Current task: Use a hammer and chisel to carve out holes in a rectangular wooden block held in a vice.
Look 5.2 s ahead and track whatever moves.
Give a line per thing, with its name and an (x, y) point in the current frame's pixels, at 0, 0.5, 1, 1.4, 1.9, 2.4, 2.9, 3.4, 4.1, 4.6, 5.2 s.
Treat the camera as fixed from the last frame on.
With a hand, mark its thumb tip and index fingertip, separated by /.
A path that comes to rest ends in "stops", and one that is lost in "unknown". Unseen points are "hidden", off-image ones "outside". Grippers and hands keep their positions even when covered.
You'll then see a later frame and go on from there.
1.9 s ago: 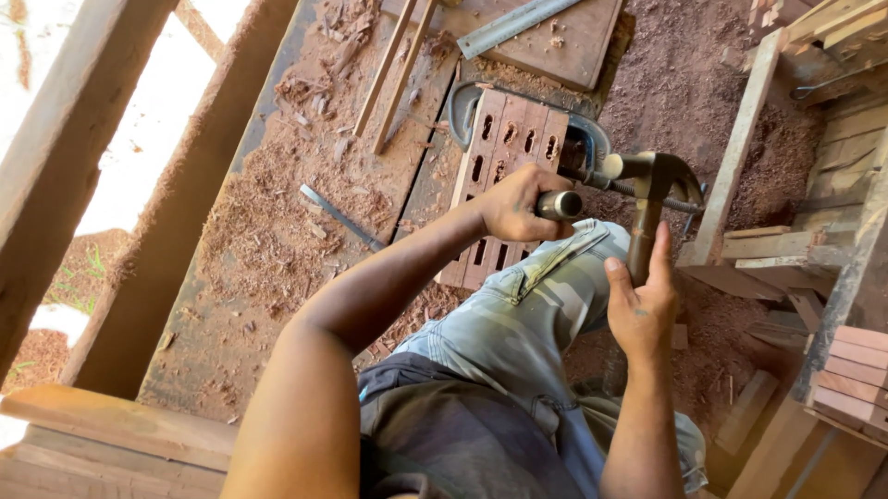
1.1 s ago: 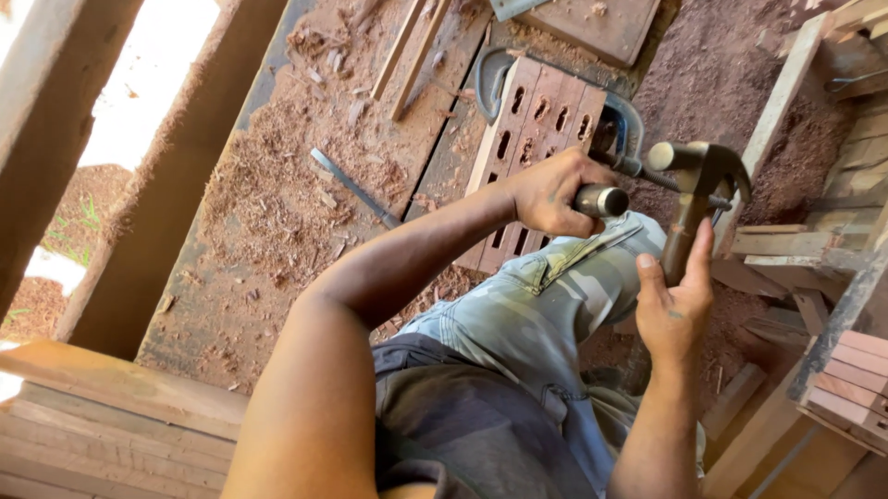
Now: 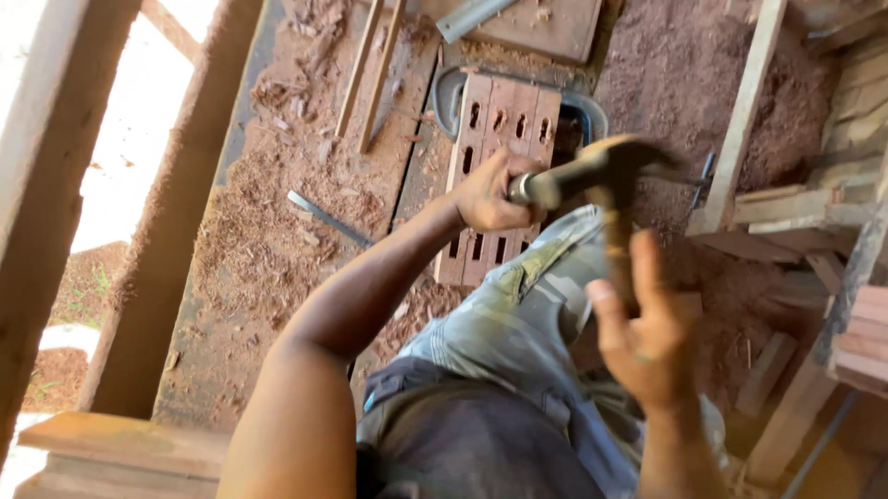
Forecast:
claw hammer: (616, 222) (625, 219) (607, 242) (677, 338) (710, 357) (716, 353) (753, 355) (580, 234) (522, 269) (563, 230) (648, 241)
wide chisel with dark handle: (522, 190) (521, 185) (511, 213) (552, 167) (537, 178) (538, 178) (527, 180) (510, 181) (519, 175) (538, 164) (559, 151)
left hand: (533, 218)/(526, 211) (535, 181)/(517, 188) (528, 231)/(511, 216) (570, 198)/(575, 183) (560, 203)/(552, 196) (560, 202)/(551, 195) (549, 203)/(541, 198) (545, 213)/(528, 200) (531, 189)/(542, 177) (561, 211)/(540, 194) (582, 163)/(564, 168)
right hand: (602, 294)/(645, 238) (609, 296)/(652, 244) (589, 311)/(621, 264) (644, 368)/(696, 322) (677, 394)/(731, 351) (680, 392)/(737, 349) (713, 384)/(785, 339) (585, 290)/(612, 239) (533, 312)/(543, 257) (577, 271)/(585, 235) (627, 271)/(659, 230)

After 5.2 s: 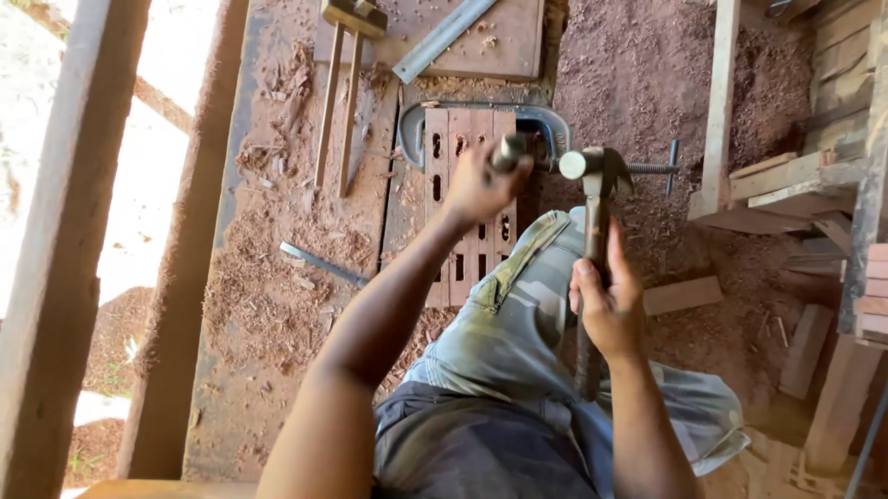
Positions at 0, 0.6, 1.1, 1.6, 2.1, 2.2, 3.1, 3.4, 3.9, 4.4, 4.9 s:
claw hammer: (597, 229) (593, 233) (594, 232) (599, 237) (598, 227) (601, 226) (595, 235) (594, 240) (596, 245) (595, 245) (615, 222)
wide chisel with dark handle: (504, 157) (410, 137) (440, 192) (436, 206) (438, 148) (442, 140) (415, 204) (431, 206) (436, 205) (448, 154) (452, 171)
left hand: (526, 164)/(513, 171) (442, 154)/(435, 101) (474, 184)/(463, 189) (463, 197)/(449, 206) (459, 131)/(455, 142) (467, 130)/(460, 141) (457, 193)/(444, 199) (469, 201)/(455, 207) (474, 197)/(461, 203) (485, 157)/(470, 168) (488, 176)/(472, 180)
right hand: (582, 261)/(606, 216) (572, 270)/(604, 225) (572, 268)/(604, 223) (578, 271)/(609, 228) (579, 265)/(610, 220) (580, 265)/(611, 219) (575, 273)/(605, 226) (576, 279)/(605, 232) (578, 281)/(607, 233) (576, 281)/(608, 233) (582, 270)/(635, 200)

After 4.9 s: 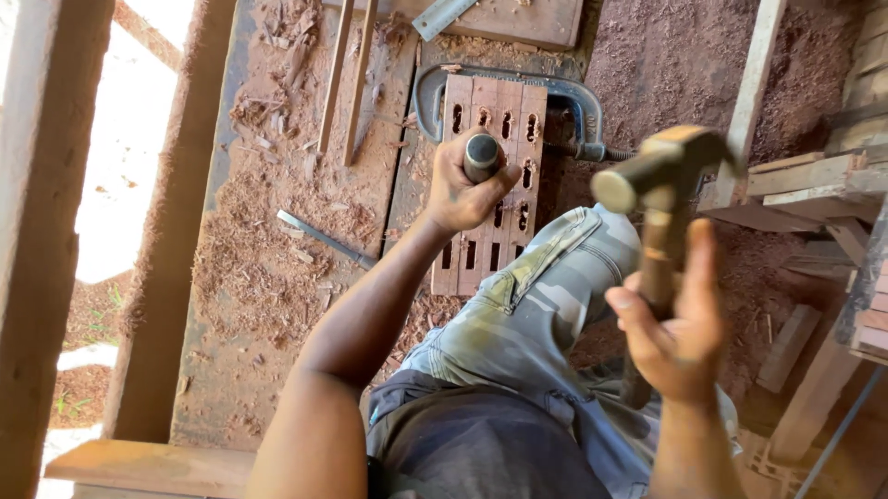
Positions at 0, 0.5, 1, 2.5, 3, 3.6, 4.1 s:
claw hammer: (660, 243) (576, 216) (606, 194) (614, 234) (629, 216) (804, 182) (599, 220)
wide chisel with dark handle: (480, 159) (478, 159) hidden (471, 136) (478, 155) (484, 168) (415, 190)
left hand: (520, 170)/(501, 172) (521, 186)/(503, 176) (518, 182)/(510, 167) (516, 143)/(496, 146) (516, 166)/(498, 168) (514, 177)/(493, 180) (462, 196)/(449, 200)
right hand: (615, 288)/(687, 221) (593, 252)/(610, 191) (624, 249)/(654, 186) (597, 274)/(630, 221) (613, 253)/(648, 197) (717, 222)/(808, 154) (581, 271)/(606, 217)

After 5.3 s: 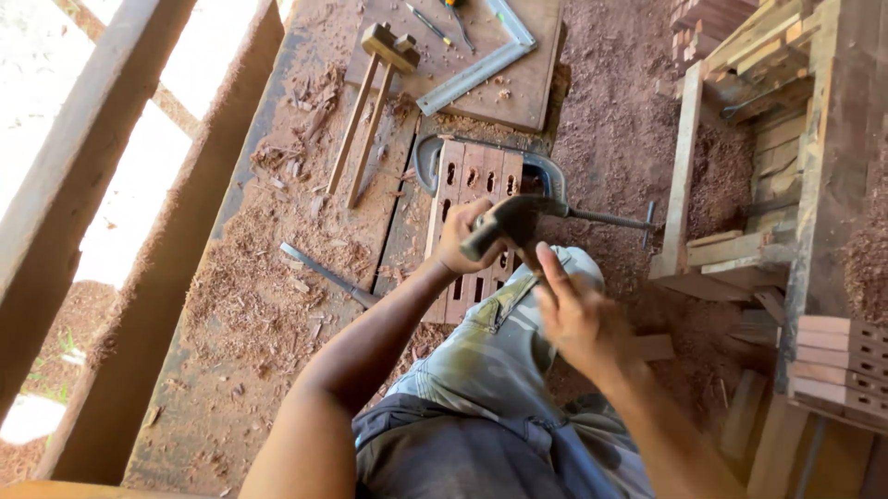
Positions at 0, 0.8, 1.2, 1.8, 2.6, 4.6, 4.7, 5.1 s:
claw hammer: (527, 249) (578, 276) (581, 276) (754, 314) (614, 225) (600, 264) (599, 266) (593, 260)
wide chisel with dark handle: (479, 225) (443, 191) (471, 204) (486, 224) (482, 229) (369, 242) stops
narrow chisel with wooden handle: (341, 281) (341, 281) (341, 281) (341, 281) (341, 281) (342, 191) (338, 110) (496, 191)
left hand: (512, 239)/(500, 230) (485, 187)/(472, 191) (505, 204)/(490, 208) (504, 228)/(490, 227) (511, 230)/(499, 230) (340, 178)/(343, 166) (360, 113)/(333, 80) (524, 182)/(517, 188)
right hand: (566, 297)/(570, 269) (563, 310)/(589, 271) (563, 306)/(590, 266) (737, 320)/(783, 282) (603, 278)/(630, 227) (580, 297)/(608, 259) (578, 295)/(606, 256) (575, 296)/(602, 254)

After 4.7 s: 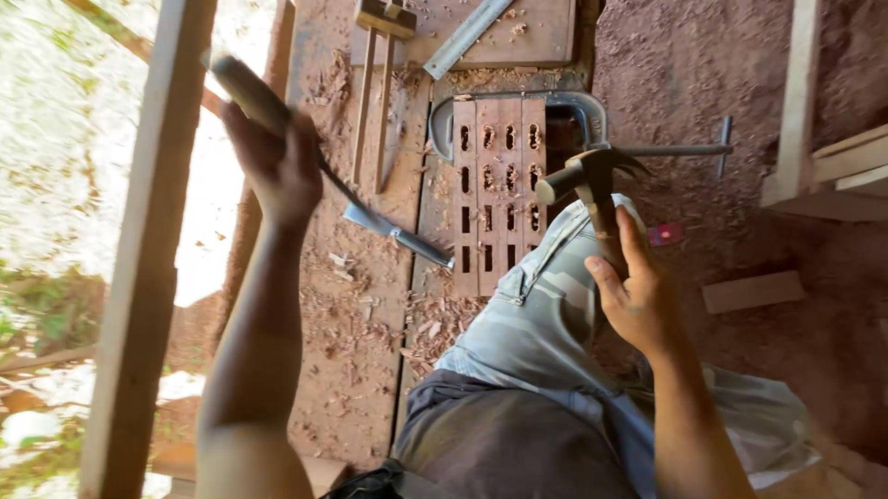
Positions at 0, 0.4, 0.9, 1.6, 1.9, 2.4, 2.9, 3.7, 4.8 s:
claw hammer: (605, 225) (595, 219) (588, 224) (616, 189) (500, 198) (519, 208) (545, 212) (621, 208) (621, 213)
narrow chisel with wooden handle: (284, 128) (434, 169) (400, 175) (429, 170) (455, 197) (462, 208) (469, 194) (479, 170) (483, 302)
left hand: (311, 122)/(271, 100) (476, 153)/(475, 160) (438, 163)/(442, 169) (476, 159)/(469, 176) (497, 190)/(490, 210) (512, 188)/(507, 191) (515, 199)/(514, 166) (528, 162)/(503, 178) (528, 352)/(515, 340)
right hand: (584, 262)/(612, 211) (578, 264)/(605, 211) (572, 261)/(599, 207) (604, 231)/(637, 170) (542, 232)/(524, 176) (545, 251)/(542, 186) (550, 262)/(561, 198) (607, 228)/(632, 182) (609, 234)/(635, 187)

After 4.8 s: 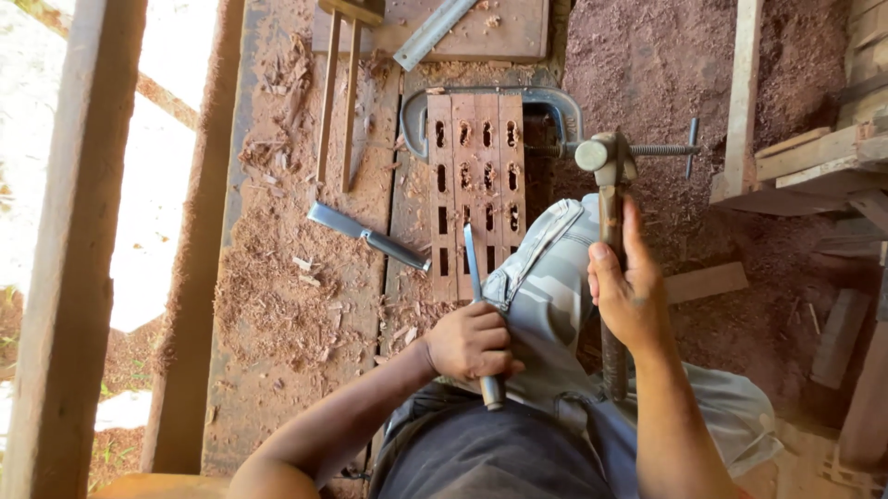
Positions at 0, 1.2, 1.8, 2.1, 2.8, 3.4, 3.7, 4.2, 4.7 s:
claw hammer: (610, 222) (626, 223) (781, 243) (737, 238) (614, 208) (569, 223) (603, 212) stops
narrow chisel with wooden handle: (480, 316) (558, 180) (576, 186) (568, 182) (502, 193) (481, 144) (485, 115) (449, 272) (396, 211)
left hand: (518, 362)/(504, 349) (595, 196)/(585, 172) (604, 201)/(601, 177) (593, 200)/(590, 184) (538, 205)/(524, 195) (514, 155)/(499, 148) (520, 114)/(506, 108) (472, 264)/(465, 272) (419, 194)/(417, 207)
right hand: (598, 243)/(624, 196) (612, 244)/(641, 196) (727, 275)/(794, 235) (718, 273)/(740, 238) (635, 298)/(649, 269) (572, 275)/(585, 217) (593, 244)/(619, 197) (595, 245)/(622, 200) (594, 248)/(622, 204)

